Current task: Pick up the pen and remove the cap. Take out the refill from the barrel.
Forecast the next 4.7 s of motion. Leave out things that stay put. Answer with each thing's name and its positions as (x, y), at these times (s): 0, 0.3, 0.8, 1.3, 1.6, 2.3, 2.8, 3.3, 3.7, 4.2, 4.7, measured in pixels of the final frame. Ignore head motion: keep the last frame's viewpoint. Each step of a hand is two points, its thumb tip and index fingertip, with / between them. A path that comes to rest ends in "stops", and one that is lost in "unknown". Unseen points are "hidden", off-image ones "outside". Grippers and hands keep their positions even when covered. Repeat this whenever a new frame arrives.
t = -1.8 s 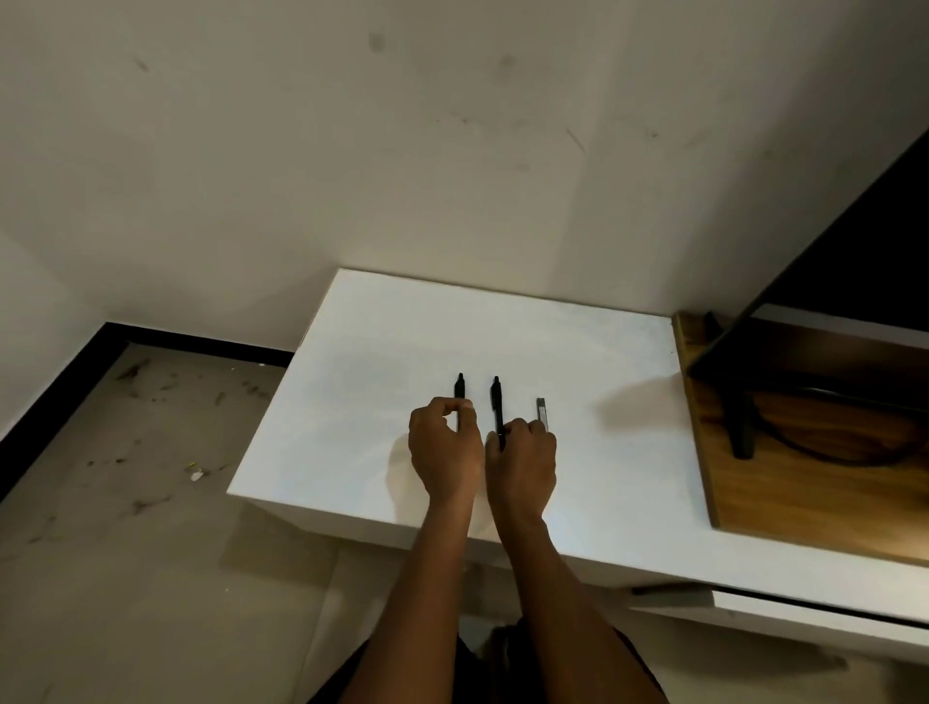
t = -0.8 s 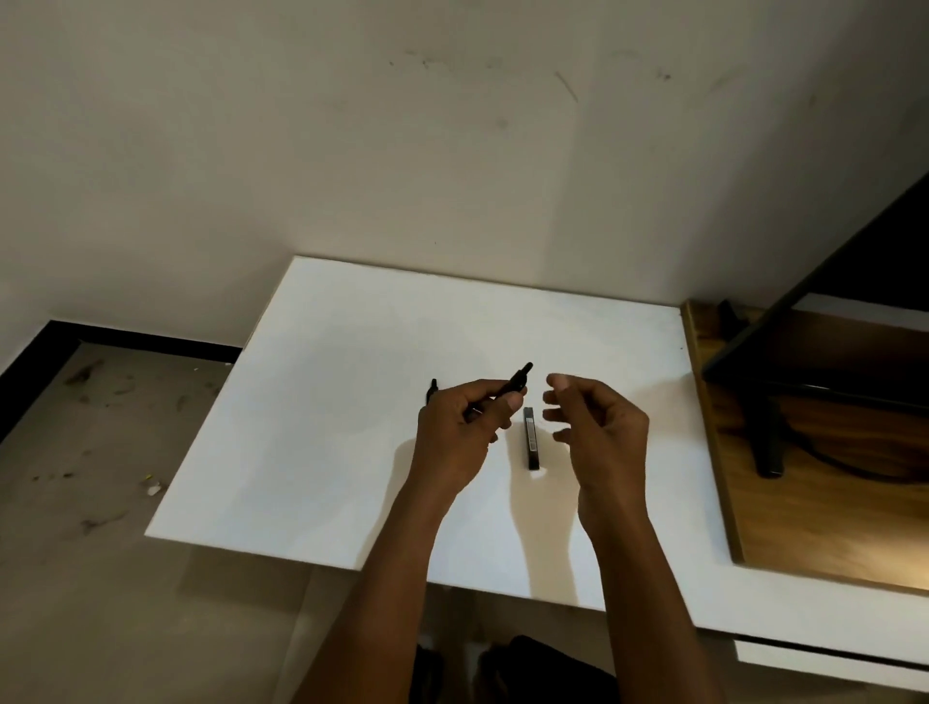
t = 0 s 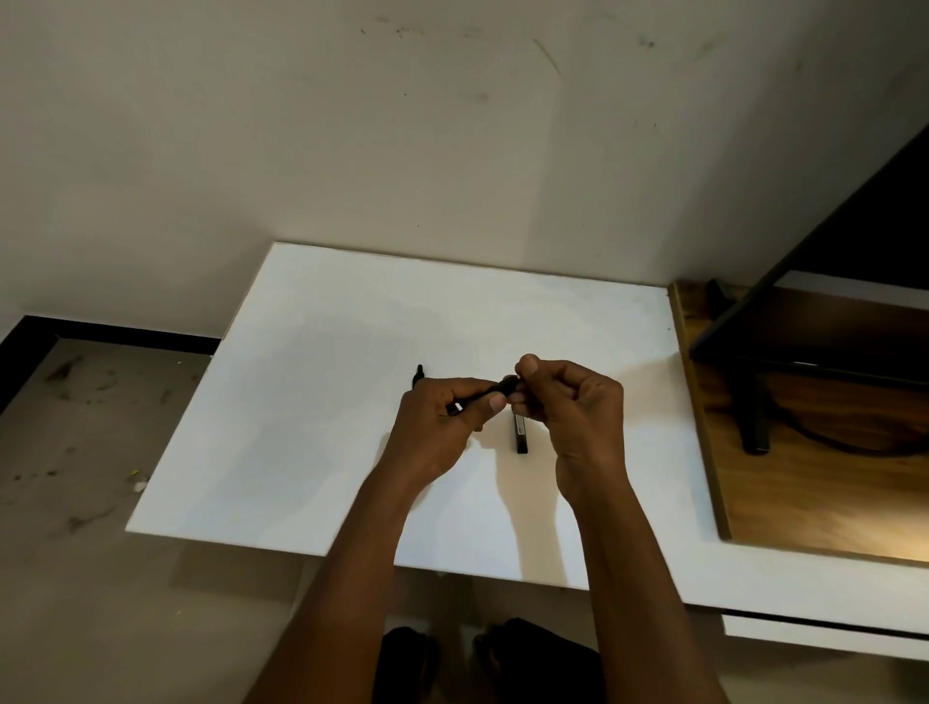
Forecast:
black mechanical pencil: (459, 405) (448, 403) (413, 399) (399, 399) (422, 403) (433, 422) (422, 420) (402, 423) (381, 409) (379, 407) (394, 405)
small black pencil cap: (523, 380) (524, 366) (463, 416) (459, 423) (459, 423) (459, 423) (459, 423) (459, 423) (459, 423) (408, 494) (482, 417)
tiny white pencil eraser: hidden (503, 373) (488, 372) (474, 372) (466, 371) (478, 386) (486, 396) (465, 417) stops
left hand: (498, 393)/(506, 384) (488, 390)/(496, 385) (448, 383)/(454, 372) (430, 383)/(434, 371) (452, 388)/(456, 376) (466, 412)/(468, 411) (452, 400)/(456, 401) (426, 384)/(432, 388) (394, 363)/(402, 365) (390, 362)/(401, 363) (410, 363)/(418, 365)
right hand: (527, 359)/(519, 374) (536, 358)/(524, 360) (468, 408)/(468, 411) (478, 388)/(476, 386) (493, 371)/(491, 370) (482, 395)/(476, 398) (494, 398)/(492, 394) (472, 416)/(467, 413) (385, 534)/(413, 515) (402, 492)/(411, 488) (490, 416)/(485, 422)

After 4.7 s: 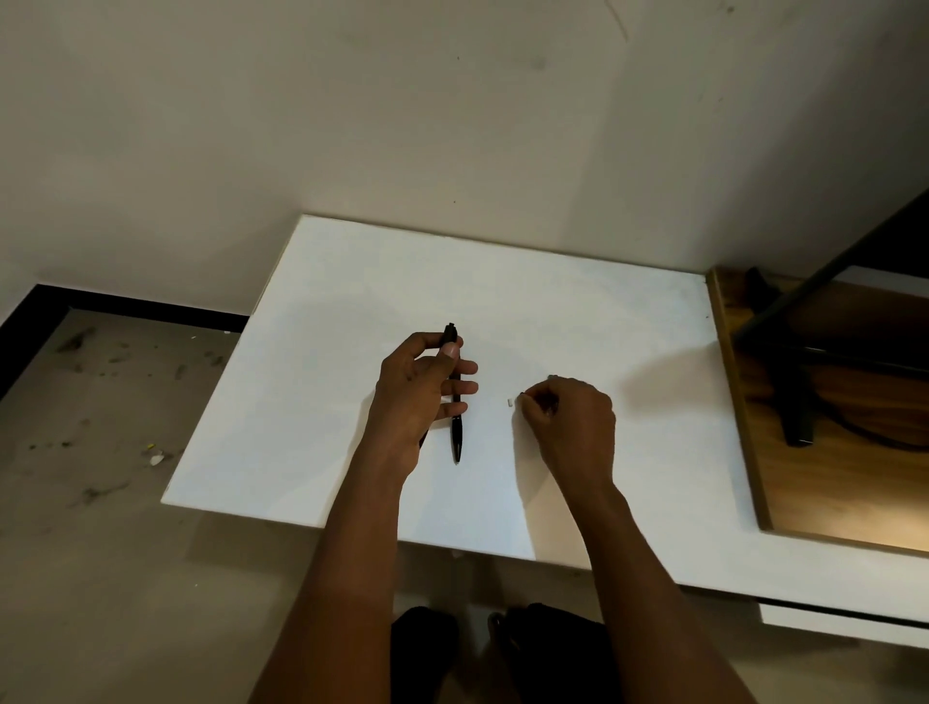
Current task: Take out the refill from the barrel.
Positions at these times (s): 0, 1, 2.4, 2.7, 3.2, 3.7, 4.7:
black mechanical pencil: (437, 385) (478, 388) (479, 368) (478, 369) (477, 378) (474, 399) (469, 393)
clear lead refill case: (558, 409) (559, 405) (540, 351) (534, 350) (523, 351) (541, 376) (526, 386)
black lead case cap: hidden hidden hidden hidden (527, 379) (557, 351) (540, 376)
left hand: (455, 342)/(462, 344) (482, 354)/(504, 349) (483, 332)/(482, 337) (484, 334)/(482, 338) (522, 343)/(522, 343) (539, 373)/(538, 368) (523, 392)/(521, 386)
right hand: (530, 399)/(524, 405) (558, 417)/(560, 421) (540, 385)/(537, 370) (535, 385)/(531, 366) (526, 394)/(526, 364) (556, 364)/(561, 342) (549, 366)/(542, 372)

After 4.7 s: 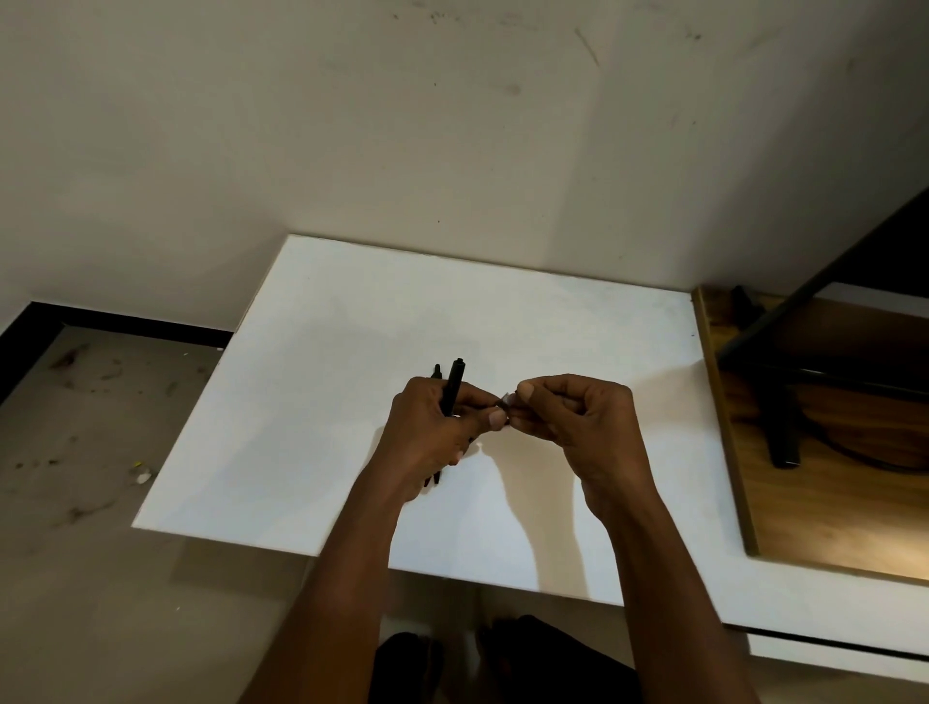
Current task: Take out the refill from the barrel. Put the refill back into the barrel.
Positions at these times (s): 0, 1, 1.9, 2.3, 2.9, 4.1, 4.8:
clear lead refill case: (499, 409) (490, 415) (499, 385) stops
black lead case cap: (515, 398) (539, 428) hidden hidden hidden (541, 427) (541, 427)
thin pencil lead: hidden hidden hidden hidden hidden (541, 374) (566, 370)
left hand: (500, 414)/(498, 408) (501, 410)/(495, 403) (505, 386)/(494, 372) (495, 393)/(488, 385) stops
right hand: (525, 388)/(520, 393) (554, 416)/(543, 422) (534, 399)/(526, 389) (539, 400)/(531, 381) (534, 398)/(530, 389) (557, 369)/(550, 365) (600, 363)/(590, 360)

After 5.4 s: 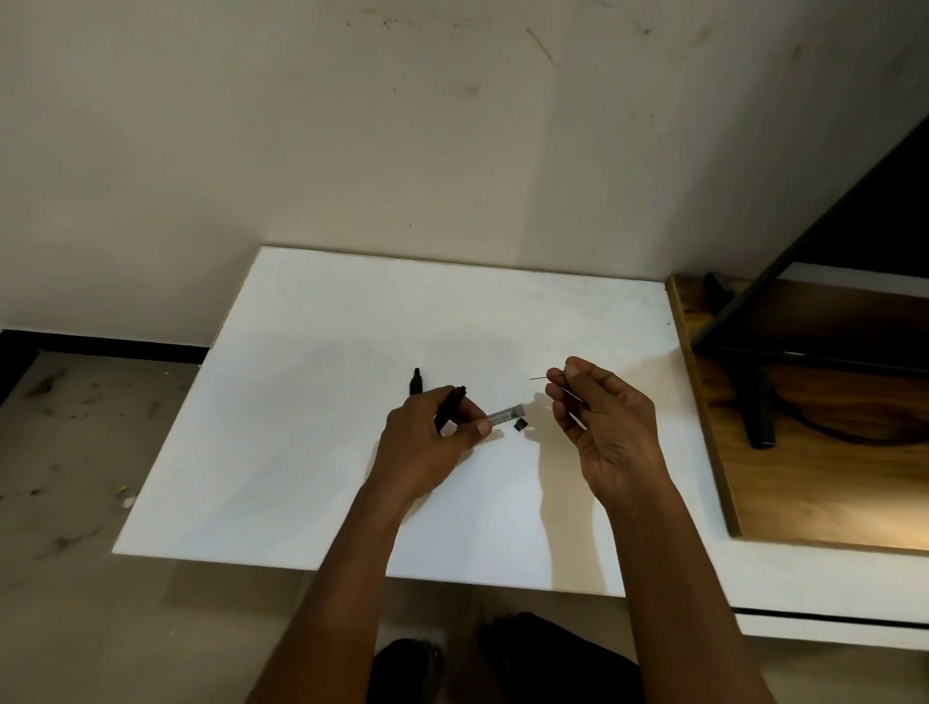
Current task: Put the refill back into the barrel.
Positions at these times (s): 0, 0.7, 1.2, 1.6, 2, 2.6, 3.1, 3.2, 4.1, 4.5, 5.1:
black mechanical pencil: (437, 427) (450, 444) (458, 446) (451, 438) (458, 431) (459, 433) (461, 430) (462, 429) (458, 426) (438, 413) (411, 398)
clear lead refill case: (493, 420) (499, 440) (499, 454) (497, 461) stops
thin pencil lead: (550, 379) (522, 407) (512, 422) (523, 392) (502, 371) (504, 373) (500, 379) (499, 380) hidden hidden hidden
left hand: (489, 421)/(481, 424) (501, 448)/(489, 445) (502, 463)/(492, 463) (506, 432)/(490, 438) (482, 402)/(478, 418) (480, 398)/(481, 417) (482, 399)/(476, 427) (485, 398)/(482, 423) (490, 387)/(493, 419) (467, 370)/(480, 381) (432, 376)/(436, 372)
right hand: (567, 368)/(565, 362) (536, 401)/(534, 397) (532, 412)/(529, 409) (549, 378)/(549, 378) (533, 355)/(537, 349) (534, 356)/(539, 352) (525, 360)/(530, 354) (516, 363)/(522, 357) (511, 388)/(481, 364) (560, 365)/(558, 343) (502, 411)/(493, 402)

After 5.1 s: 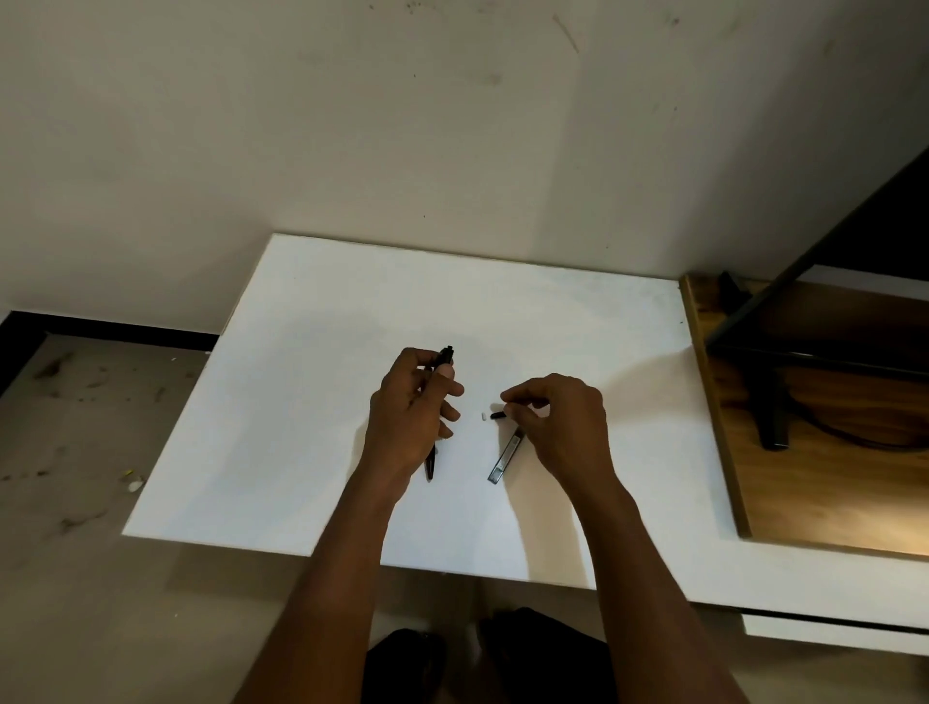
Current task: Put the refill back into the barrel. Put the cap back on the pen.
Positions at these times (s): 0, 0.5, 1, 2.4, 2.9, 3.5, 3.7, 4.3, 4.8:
black mechanical pencil: (422, 389) (432, 395) (444, 428) (445, 440) (443, 437) (443, 436) (456, 427) (451, 407) (448, 408)
tiny white pencil eraser: (483, 417) (483, 417) (483, 417) (485, 415) (487, 398) (491, 376) (492, 368) (499, 370) (499, 377)
left hand: (445, 367)/(448, 364) (454, 376)/(454, 377) (454, 376)/(455, 368) (462, 389)/(449, 396) (459, 388)/(447, 393) (466, 389)/(454, 392) (481, 391)/(474, 385) (488, 388)/(485, 376) (477, 389)/(480, 376)
right hand: (513, 405)/(504, 396) (543, 409)/(521, 397) (508, 407)/(495, 396) (491, 413)/(483, 411) (501, 407)/(493, 408) (495, 385)/(492, 386) (501, 369)/(496, 365) (505, 368)/(502, 368) (507, 375)/(501, 379)

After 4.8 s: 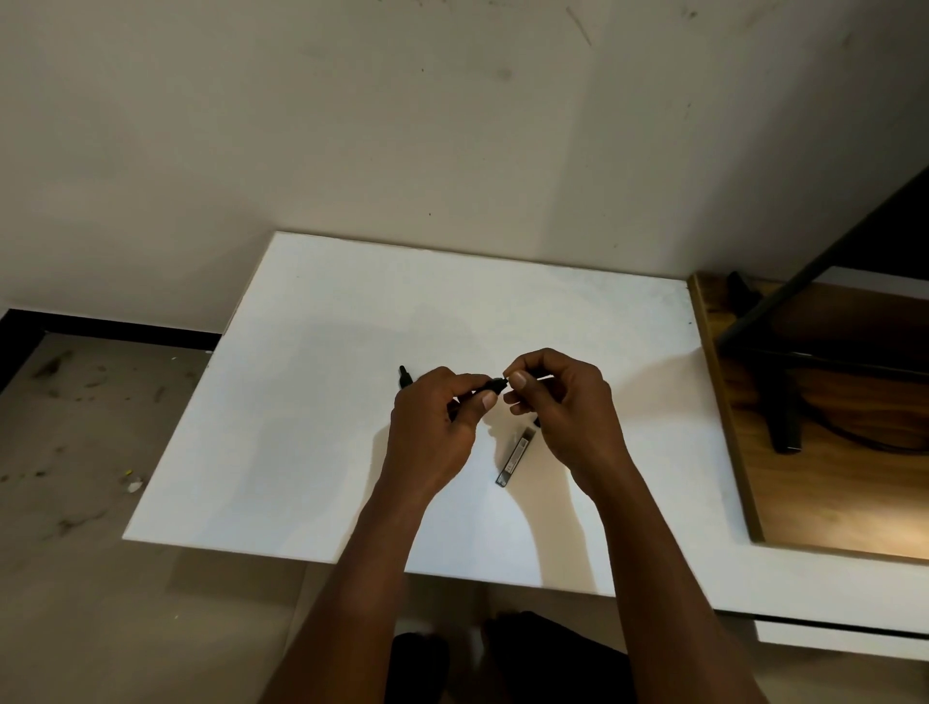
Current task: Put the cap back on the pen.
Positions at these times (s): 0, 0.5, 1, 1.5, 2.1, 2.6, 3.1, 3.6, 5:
black mechanical pencil: (456, 409) (453, 409) (458, 400) (462, 402) (473, 426) (476, 426) (578, 394) (594, 404) (600, 398)
small black pencil cap: hidden hidden (522, 367) (516, 374) (505, 363) (569, 359) (637, 355) (664, 388) (666, 387)
left hand: (486, 391)/(488, 377) (483, 387)/(485, 376) (490, 383)/(493, 375) (498, 385)/(497, 376) (490, 379)/(495, 379) (505, 376)/(483, 369) (486, 373)/(500, 399) (505, 406)/(514, 417) (530, 422)/(537, 406)
right hand: (517, 376)/(510, 381) (512, 376)/(503, 372) (534, 352)/(526, 350) (519, 361)/(519, 353) (512, 370)/(505, 349) (506, 347)/(479, 367) (659, 345)/(608, 354) (651, 366)/(636, 401) (651, 365)/(646, 397)

